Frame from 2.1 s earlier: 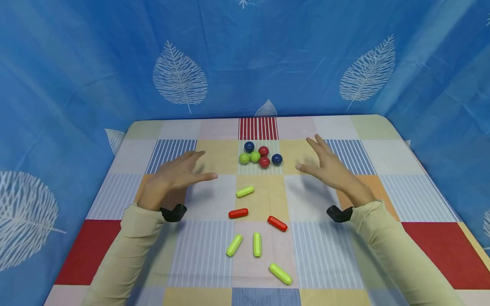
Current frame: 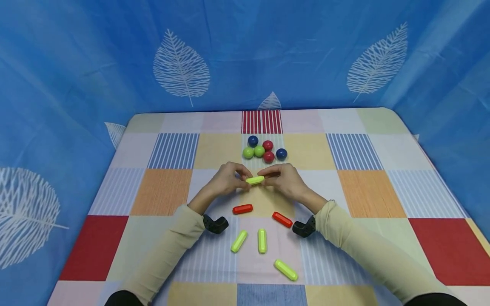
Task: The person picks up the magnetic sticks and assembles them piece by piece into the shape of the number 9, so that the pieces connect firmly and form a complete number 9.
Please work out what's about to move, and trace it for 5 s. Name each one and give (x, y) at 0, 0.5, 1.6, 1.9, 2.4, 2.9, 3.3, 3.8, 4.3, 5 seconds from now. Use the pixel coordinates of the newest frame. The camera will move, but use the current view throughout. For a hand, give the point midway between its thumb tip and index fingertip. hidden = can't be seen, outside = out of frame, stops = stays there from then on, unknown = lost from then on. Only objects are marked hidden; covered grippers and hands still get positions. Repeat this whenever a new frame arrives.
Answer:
lime green magnetic stick: (255, 180) (264, 171) stops
blue magnetic ball: (282, 154) (282, 154) (282, 154) (282, 154) (283, 155) (289, 154) (311, 166) (291, 171) (281, 173) (277, 174)
left hand: (253, 183) (260, 171) stops
right hand: (262, 179) (270, 170) (276, 163) (287, 149) (283, 152) (291, 155) (312, 165) (292, 172) (281, 174) (277, 175)

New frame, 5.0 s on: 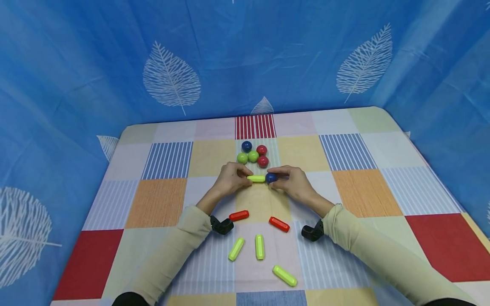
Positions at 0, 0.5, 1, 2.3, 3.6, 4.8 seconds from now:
lime green magnetic ball: (243, 158) (243, 158) (243, 158) (243, 158) (233, 180) (241, 181)
left hand: (254, 180) (253, 178) (237, 159) (246, 158) (236, 180) (244, 182)

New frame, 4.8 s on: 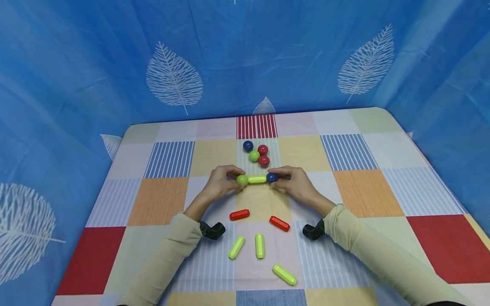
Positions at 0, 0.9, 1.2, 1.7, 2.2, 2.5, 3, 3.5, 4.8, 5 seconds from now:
red magnetic stick: (240, 214) (240, 214) (240, 214) (240, 215) (242, 211) (236, 198) (234, 193) (236, 193) (244, 195) (244, 195)
left hand: (246, 181) (241, 181) (242, 203) (247, 218) (248, 213) (240, 200) (238, 193) (242, 192) (247, 199) (246, 199)

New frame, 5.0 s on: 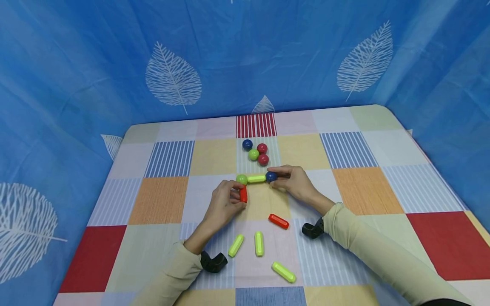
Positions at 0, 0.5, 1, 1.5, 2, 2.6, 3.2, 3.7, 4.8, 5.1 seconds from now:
blue magnetic ball: (247, 144) (247, 144) (247, 144) (247, 144) (247, 144) (247, 146) (211, 151) (190, 174) (230, 209) (233, 212)
left hand: (245, 197) (245, 198) (245, 199) (243, 190) (242, 143) (253, 141) (215, 147) (194, 171) (236, 208) (240, 211)

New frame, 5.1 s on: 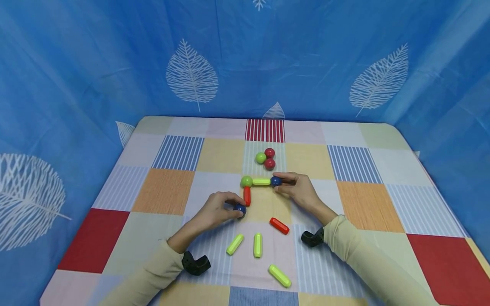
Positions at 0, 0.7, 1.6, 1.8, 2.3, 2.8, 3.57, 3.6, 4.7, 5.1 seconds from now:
right hand: (276, 182) (276, 182) (250, 192) (248, 198) (247, 200) (248, 202) (246, 201) (246, 201) (272, 178) (277, 183)

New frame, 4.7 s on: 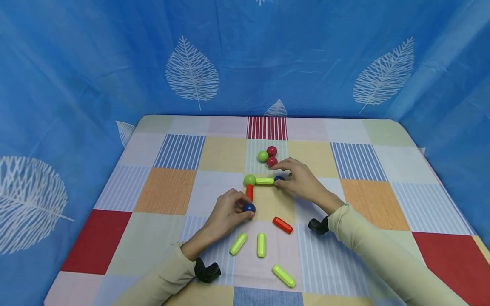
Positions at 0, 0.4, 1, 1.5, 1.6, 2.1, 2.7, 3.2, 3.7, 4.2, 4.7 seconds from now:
red magnetic stick: (283, 225) (283, 225) (283, 225) (283, 225) (283, 225) (283, 225) (281, 223) (279, 217) (272, 209) (266, 211) (266, 211)
right hand: (275, 177) (279, 182) (279, 182) (282, 179) (285, 177) (296, 205) (285, 224) (283, 217) (276, 209) (271, 211) (270, 212)

